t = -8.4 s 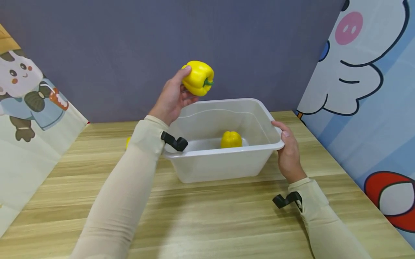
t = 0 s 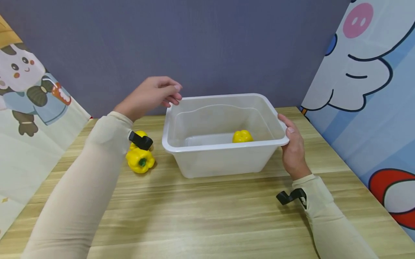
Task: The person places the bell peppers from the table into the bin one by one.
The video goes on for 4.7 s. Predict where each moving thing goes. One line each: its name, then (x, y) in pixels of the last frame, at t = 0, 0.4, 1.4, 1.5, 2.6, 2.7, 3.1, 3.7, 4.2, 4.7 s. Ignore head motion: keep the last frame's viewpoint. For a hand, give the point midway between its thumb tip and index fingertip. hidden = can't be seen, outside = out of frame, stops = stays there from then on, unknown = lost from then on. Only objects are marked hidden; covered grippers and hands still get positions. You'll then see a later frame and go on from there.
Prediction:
left hand: (182, 88) (172, 90) (162, 107) (162, 109) (152, 124) (151, 125) (149, 128) (147, 136) (145, 140) (143, 143)
right hand: (287, 120) (284, 123) (282, 127) stops

